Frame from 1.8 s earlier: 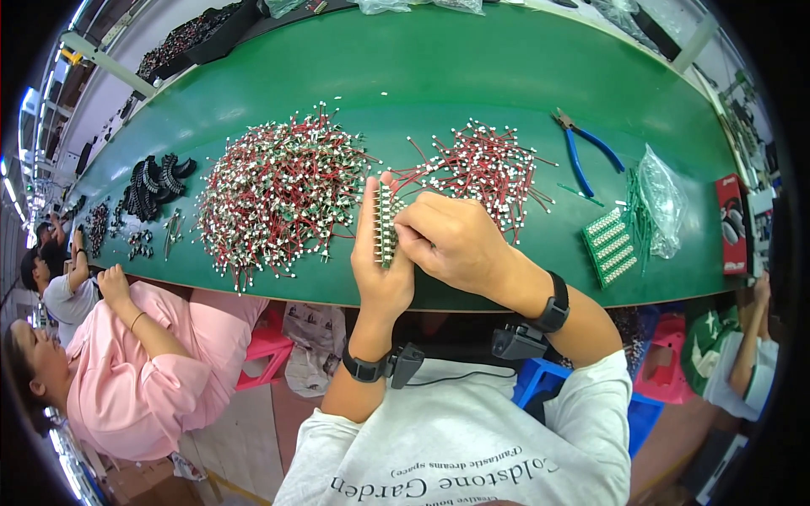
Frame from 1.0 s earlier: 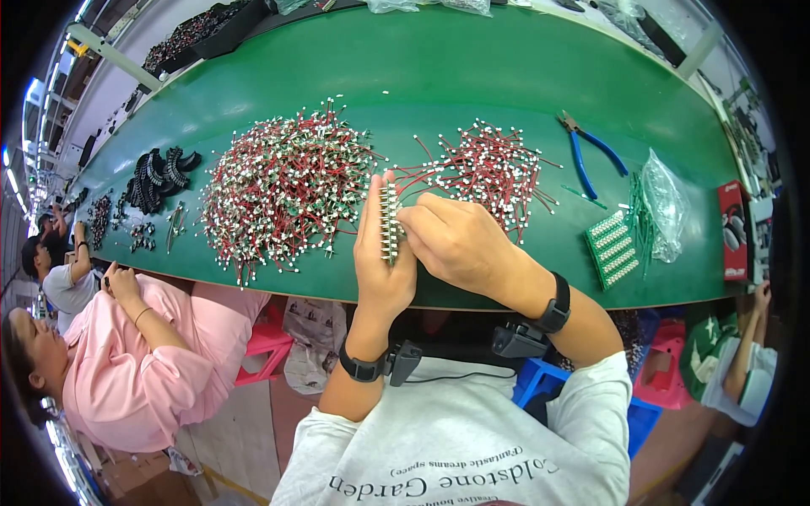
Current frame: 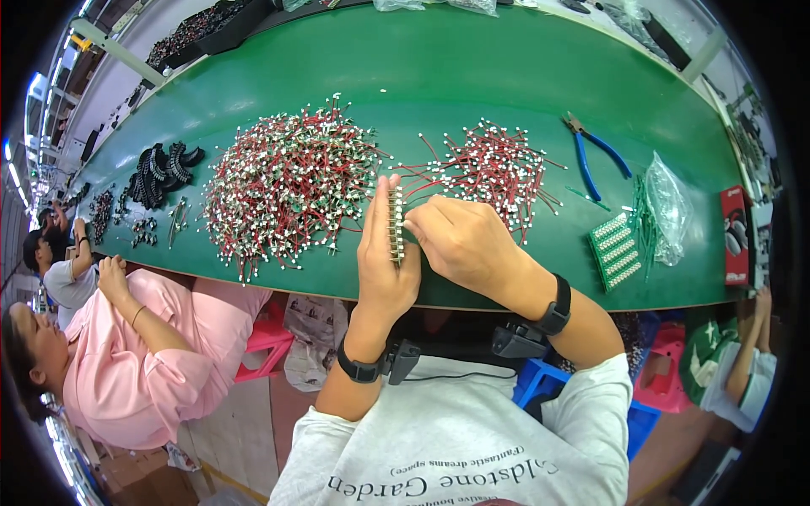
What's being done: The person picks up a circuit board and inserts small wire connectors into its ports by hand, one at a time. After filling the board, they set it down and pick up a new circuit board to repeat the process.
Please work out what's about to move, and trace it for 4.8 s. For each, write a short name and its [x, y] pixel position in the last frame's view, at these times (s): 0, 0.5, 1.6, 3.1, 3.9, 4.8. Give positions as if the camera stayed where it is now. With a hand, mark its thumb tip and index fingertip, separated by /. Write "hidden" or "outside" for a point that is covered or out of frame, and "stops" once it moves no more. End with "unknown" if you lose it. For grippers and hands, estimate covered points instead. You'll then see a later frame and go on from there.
green circuit board with white sockets: [396, 224] [367, 233] [354, 236] [412, 265] [414, 277] [406, 297]
red wire with white connectors: hidden hidden hidden [431, 281] [436, 278] [437, 297]
left hand: [406, 237]/[382, 177] [376, 242]/[344, 187] [362, 256]/[336, 196] [432, 279]/[417, 215] [431, 290]/[409, 225] [421, 314]/[407, 247]
right hand: [417, 227]/[420, 223] [496, 309]/[485, 286] [419, 263]/[401, 253] [431, 290]/[437, 284] [427, 296]/[427, 290] [416, 314]/[419, 313]

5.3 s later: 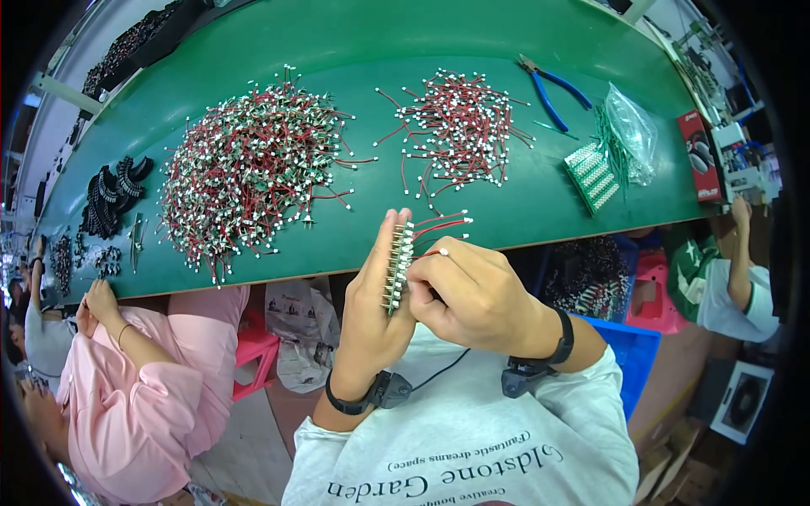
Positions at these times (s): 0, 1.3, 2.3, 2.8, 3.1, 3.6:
green circuit board with white sockets: [399, 266] [324, 280] [357, 249] [363, 256] stops
red wire with white connectors: hidden hidden [397, 267] [389, 271] [382, 291] [397, 272]
left hand: [414, 279]/[388, 211] [338, 293]/[299, 230] [373, 256]/[336, 206] [388, 258]/[348, 205] [384, 260]/[343, 209] [399, 264]/[348, 208]
right hand: [423, 278]/[420, 274] [473, 204]/[463, 191] [385, 275]/[370, 267] [399, 280]/[362, 247] [394, 290]/[388, 279] [392, 279]/[389, 270]

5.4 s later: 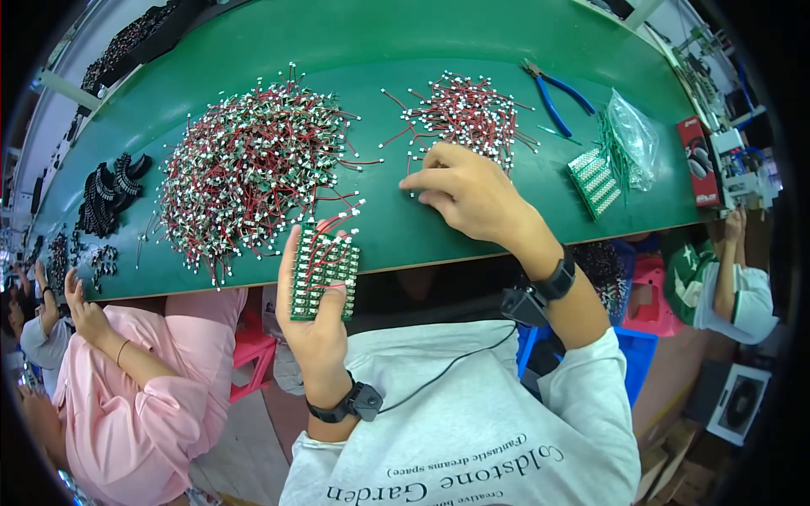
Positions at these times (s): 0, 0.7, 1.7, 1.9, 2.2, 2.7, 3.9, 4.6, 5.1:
green circuit board with white sockets: [324, 273] [331, 274] [356, 245] [364, 239] [373, 246] [375, 244] [324, 262] [353, 242] [394, 237]
red wire with white connectors: hidden hidden [425, 241] [418, 287] [392, 282] [397, 273] hidden hidden hidden
red wire with white connectors: hidden hidden hidden hidden hidden hidden [418, 190] [424, 237] [416, 271]
left hand: [341, 280]/[297, 227] [346, 284]/[302, 228] [374, 252]/[327, 199] [380, 249]/[334, 193] [393, 254]/[347, 199] [402, 254]/[350, 201] [340, 262]/[301, 222] [371, 250]/[325, 198] [429, 258]/[376, 193]
right hand: [434, 188]/[420, 180] [421, 162]/[409, 141] [430, 237]/[426, 231] [427, 279]/[425, 276] [404, 282]/[401, 274] [397, 275]/[397, 268] [429, 189]/[424, 182] [433, 234]/[436, 229] [404, 268]/[405, 265]

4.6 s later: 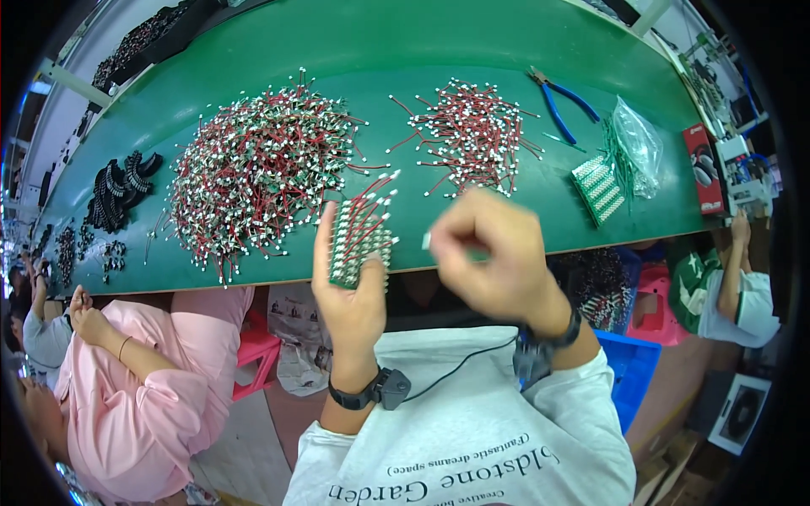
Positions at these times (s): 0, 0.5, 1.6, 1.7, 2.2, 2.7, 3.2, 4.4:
green circuit board with white sockets: [359, 244] [399, 240] [403, 244] [396, 245] [389, 241] [343, 259] [368, 261] [376, 278]
red wire with white connectors: [428, 240] [420, 273] hidden hidden hidden hidden hidden hidden
left hand: [377, 252]/[333, 201] [434, 261]/[383, 196] [418, 256]/[387, 203] [412, 252]/[381, 200] [403, 252]/[379, 201] [337, 288]/[317, 210] [359, 266]/[346, 209] [337, 260]/[360, 227]
right hand: [437, 237]/[440, 232] [408, 270]/[409, 267] [413, 282]/[418, 281] [410, 282]/[412, 280] [399, 277]/[401, 271] [465, 199]/[460, 188] [452, 170]/[451, 161] [464, 177]/[460, 153]

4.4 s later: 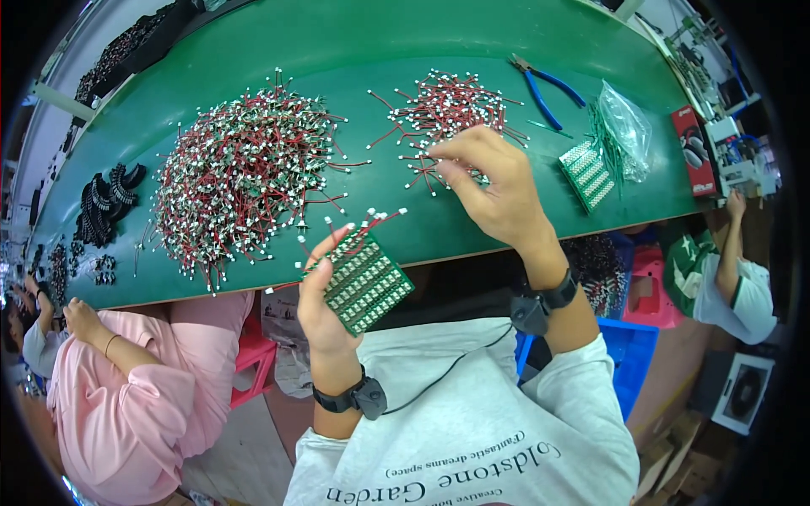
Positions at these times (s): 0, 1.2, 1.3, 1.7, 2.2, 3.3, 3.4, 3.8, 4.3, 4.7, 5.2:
green circuit board with white sockets: [362, 278] [365, 262] [364, 263] [361, 266] [366, 266] [329, 274] [330, 273] [339, 271] [360, 266] [368, 269] [366, 270]
red wire with white connectors: [430, 154] [379, 225] [376, 229] hidden hidden hidden hidden hidden hidden hidden hidden
red wire with white connectors: hidden hidden hidden hidden hidden [412, 188] [409, 190] [419, 173] [404, 242] hidden hidden
left hand: [321, 262]/[343, 227] [323, 255]/[333, 211] [328, 261]/[335, 212] [346, 269]/[338, 215] [383, 271]/[354, 224] [321, 286]/[297, 231] [322, 283]/[299, 230] [330, 280]/[309, 225] [353, 275]/[332, 218] [378, 282]/[343, 223] [381, 282]/[353, 231]
right hand: [445, 170]/[440, 146] [390, 225]/[386, 211] [387, 231]/[385, 217] [389, 230]/[389, 220] [395, 247]/[394, 229] [422, 194]/[416, 181] [419, 190]/[418, 183] [427, 174]/[423, 166] [406, 243]/[409, 239] [390, 248]/[398, 238] [393, 259]/[394, 245]

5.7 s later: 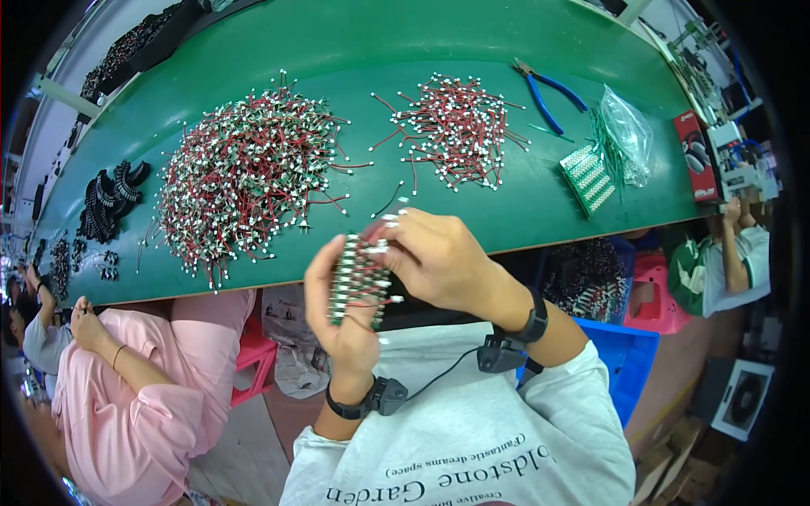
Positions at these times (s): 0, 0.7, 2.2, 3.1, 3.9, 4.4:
green circuit board with white sockets: [357, 278] [330, 274] [359, 275] [341, 273] [349, 267] [356, 268]
red wire with white connectors: [414, 176] [414, 176] [414, 176] [412, 189] [367, 259] hidden
left hand: [371, 287]/[330, 237] [320, 287]/[301, 229] [372, 283]/[341, 239] [341, 294]/[308, 232] [353, 282]/[324, 220] [381, 283]/[347, 221]
right hand: [393, 252]/[391, 238] [392, 212]/[387, 204] [393, 269]/[392, 253] [419, 185]/[418, 178] [376, 269]/[373, 260] [378, 268]/[383, 253]

